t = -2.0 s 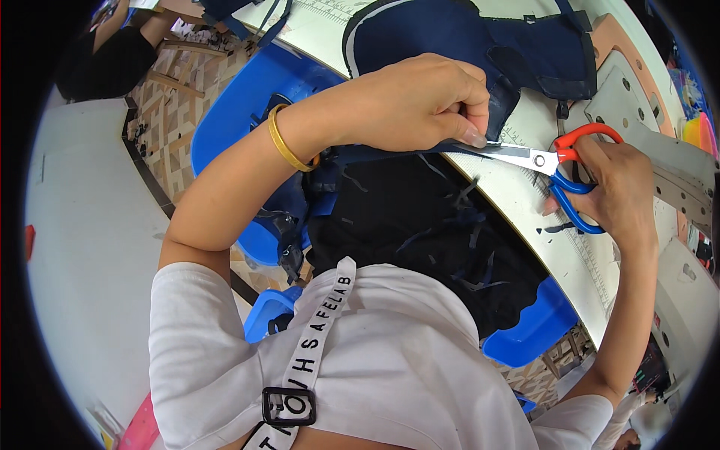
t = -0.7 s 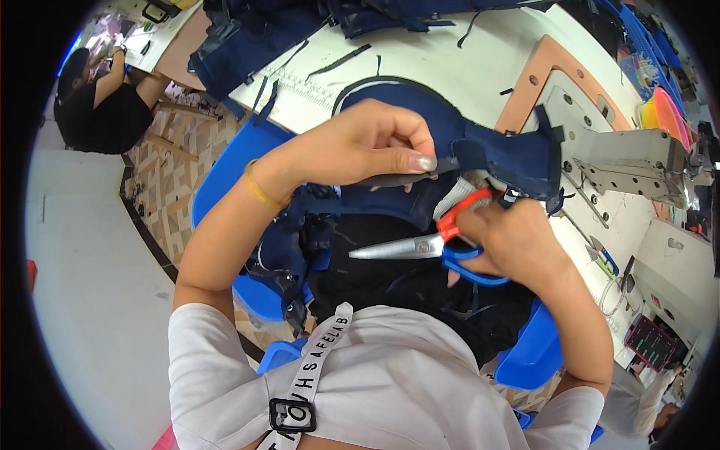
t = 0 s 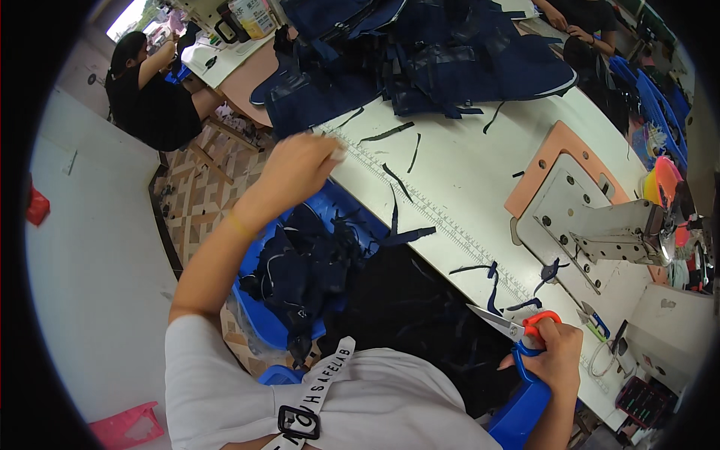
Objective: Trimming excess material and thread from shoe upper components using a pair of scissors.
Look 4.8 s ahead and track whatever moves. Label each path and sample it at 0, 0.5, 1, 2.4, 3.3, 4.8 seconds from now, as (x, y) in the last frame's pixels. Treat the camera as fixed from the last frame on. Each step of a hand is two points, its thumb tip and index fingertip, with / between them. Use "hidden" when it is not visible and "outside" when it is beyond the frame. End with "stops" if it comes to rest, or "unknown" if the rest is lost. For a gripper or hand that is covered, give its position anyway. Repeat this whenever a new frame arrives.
scissors with red and blue handles: (518, 331) (565, 343) (536, 321) (523, 289) (508, 287) (503, 309)
navy shoe upper: hidden hidden (468, 196) (466, 199) (471, 200) (483, 211)
left hand: (335, 163)/(337, 156) (483, 100)/(499, 96) (469, 288)/(483, 277) (478, 267)/(472, 262) (443, 247)/(431, 254) (456, 290)/(446, 286)
right hand: (501, 360)/(532, 331) (538, 366)/(566, 350) (520, 352)/(563, 335) (531, 325)/(554, 279) (506, 324)/(535, 286) (475, 344)/(528, 315)

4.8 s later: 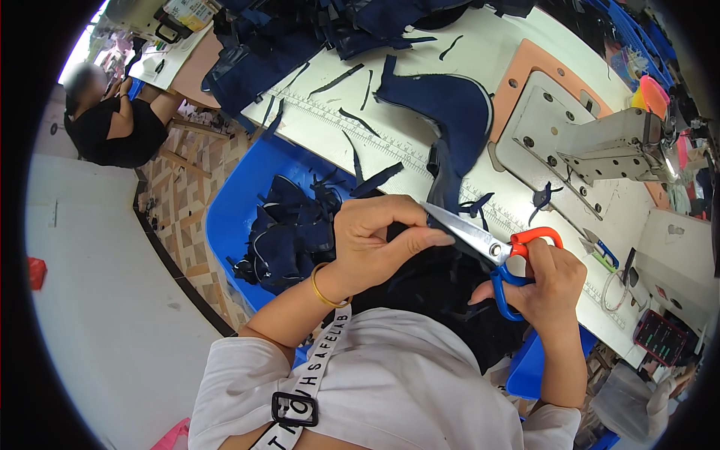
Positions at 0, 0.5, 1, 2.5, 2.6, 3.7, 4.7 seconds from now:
scissors with red and blue handles: (498, 251) (529, 276) (497, 315) (476, 327) (474, 328) (521, 370) (537, 305)
navy shoe upper: (450, 141) (364, 155) (423, 164) (415, 185) (343, 188) (435, 268) (443, 192)
left hand: (437, 237)/(425, 234) (402, 237)/(405, 232) (463, 263)/(469, 255) (457, 270)/(445, 265) (439, 249)/(412, 254) (412, 315)/(423, 311) (468, 258)/(476, 254)
right hand: (474, 294)/(527, 255) (507, 331)/(506, 308) (505, 342)/(482, 353) (467, 375)/(474, 352) (446, 378)/(480, 341) (494, 388)/(544, 359) (506, 347)/(559, 308)

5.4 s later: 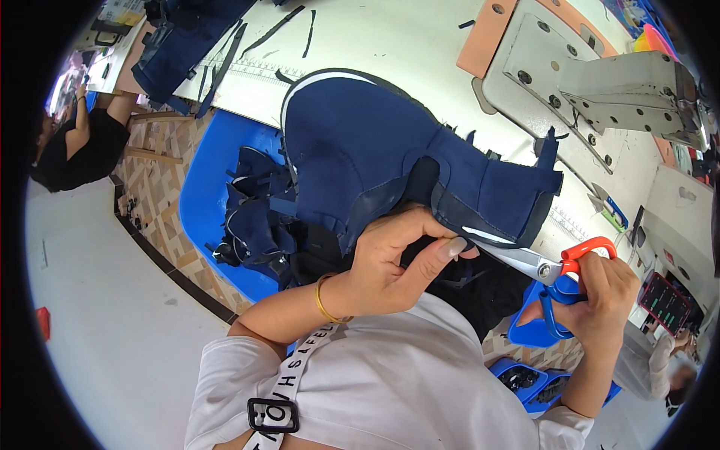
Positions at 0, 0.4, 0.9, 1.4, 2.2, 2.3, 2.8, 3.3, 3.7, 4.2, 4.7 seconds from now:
scissors with red and blue handles: (544, 270) (549, 252) (531, 227) (544, 228) (540, 233) (540, 231) (519, 258) (557, 220) (559, 178) (356, 124) (404, 133)
navy shoe upper: (411, 157) (407, 155) (409, 152) (418, 171) (404, 177) (403, 178) (385, 218) (342, 95) (368, 100) (354, 47) outside
left hand: (454, 244)/(458, 244) (459, 240)/(467, 237) (461, 257)/(464, 254) (432, 166)/(428, 124) (424, 130)/(436, 143) (418, 126)/(435, 143) (425, 185)/(426, 187) (311, 49)/(377, 49) (315, 87)/(389, 57) (357, 61)/(369, 46) outside
right hand: (522, 308)/(581, 273) (532, 290)/(594, 257) (528, 274)/(574, 235) (536, 264)/(583, 241) (523, 276)/(574, 247) (522, 276)/(572, 245) (549, 260)/(561, 256) (528, 259)/(578, 239) (509, 208)/(558, 195) (378, 186)/(390, 130) (346, 195)/(399, 158)

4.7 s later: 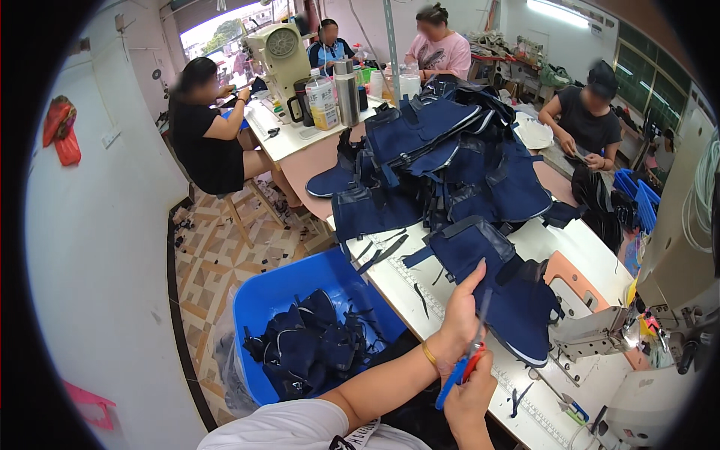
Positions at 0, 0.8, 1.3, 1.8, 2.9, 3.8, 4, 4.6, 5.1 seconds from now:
scissors with red and blue handles: (475, 346) (477, 351) (425, 375) (417, 378) (533, 361) (531, 362) (539, 348) (551, 342) (575, 372)
navy shoe upper: (501, 287) (476, 281) (468, 273) (472, 277) (479, 311) (477, 315) (475, 312) (482, 345) (493, 359)
left hand: (486, 261)/(508, 260) (470, 275)/(478, 268) (454, 258)/(466, 251) (459, 261)/(474, 254) (468, 294)/(483, 281) (471, 309)/(481, 298) (465, 307)/(474, 291) (488, 331)/(497, 324) (455, 394)/(493, 362)
right hand: (431, 364)/(466, 357) (423, 371)/(461, 361) (379, 391)/(416, 379) (397, 392)/(418, 380) (505, 380)/(546, 367) (503, 375)/(547, 375) (510, 365)/(554, 360) (509, 359)/(535, 353) (532, 361)/(548, 364)

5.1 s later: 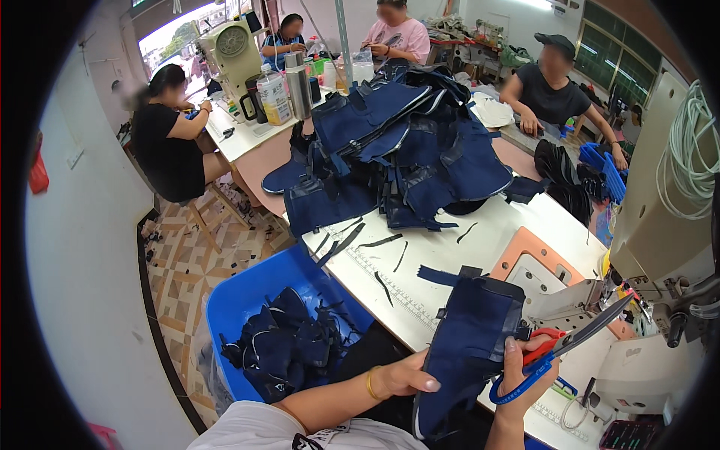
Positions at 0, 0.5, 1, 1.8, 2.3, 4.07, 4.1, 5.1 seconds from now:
scissors with red and blue handles: (557, 349) (482, 341) (491, 362) (526, 396) (533, 397) (528, 403) (527, 403) (518, 391)
navy shoe upper: (468, 343) (456, 350) (461, 358) (471, 346) (473, 350) (476, 352) (475, 351) (475, 331)
left hand: (433, 382)/(470, 346) (455, 333)/(465, 328) (463, 371)/(479, 352) (469, 356)/(480, 338) (471, 359)/(482, 342) (473, 367)/(485, 346) (473, 366)/(485, 345) (473, 342)/(477, 331)
right hand: (510, 341)/(527, 343) (484, 367)/(500, 344) (487, 374)/(498, 359) (526, 406)/(553, 396) (540, 401)/(564, 392) (523, 417)/(556, 398) (520, 418)/(554, 399) (507, 402)/(540, 393)

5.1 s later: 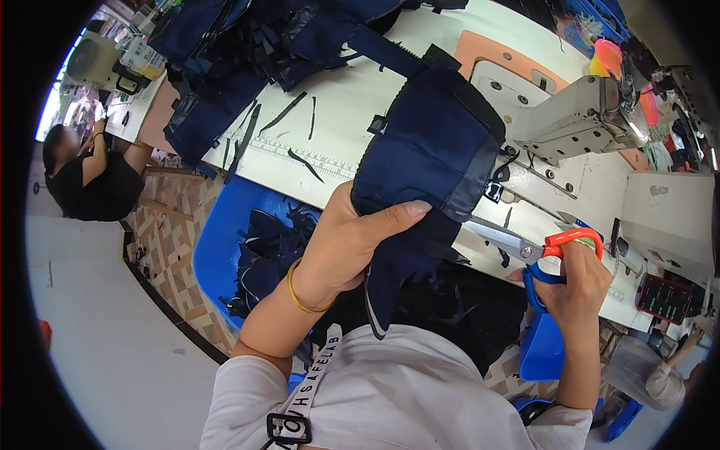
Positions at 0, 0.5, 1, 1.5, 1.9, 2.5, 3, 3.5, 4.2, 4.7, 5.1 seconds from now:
scissors with red and blue handles: (529, 251) (520, 243) (519, 243) (525, 257) (527, 261) (502, 256) (517, 247) (512, 236) (506, 235) (501, 240) (499, 230)
navy shoe upper: (422, 186) (423, 185) (442, 207) (437, 261) (421, 281) (413, 285) (391, 197) (407, 205) (401, 194) (409, 188) (402, 165)
left hand: (424, 206)/(428, 184) (396, 195)/(409, 183) (395, 200)/(413, 161) (405, 233)/(454, 205) (396, 242)/(467, 224) (423, 241)/(436, 233) (369, 120)/(399, 159) (380, 126)/(424, 159) (398, 183)/(390, 200) (379, 152)/(400, 171) (379, 164)/(399, 166)
right hand: (519, 268)/(560, 252) (512, 267)/(558, 253) (513, 262)/(553, 248) (534, 258)/(566, 250) (534, 262)/(572, 242) (529, 260)/(550, 240) (512, 278)/(554, 240) (507, 257)/(553, 230) (501, 256)/(551, 237) (484, 266)/(535, 243) (476, 259)/(528, 236)

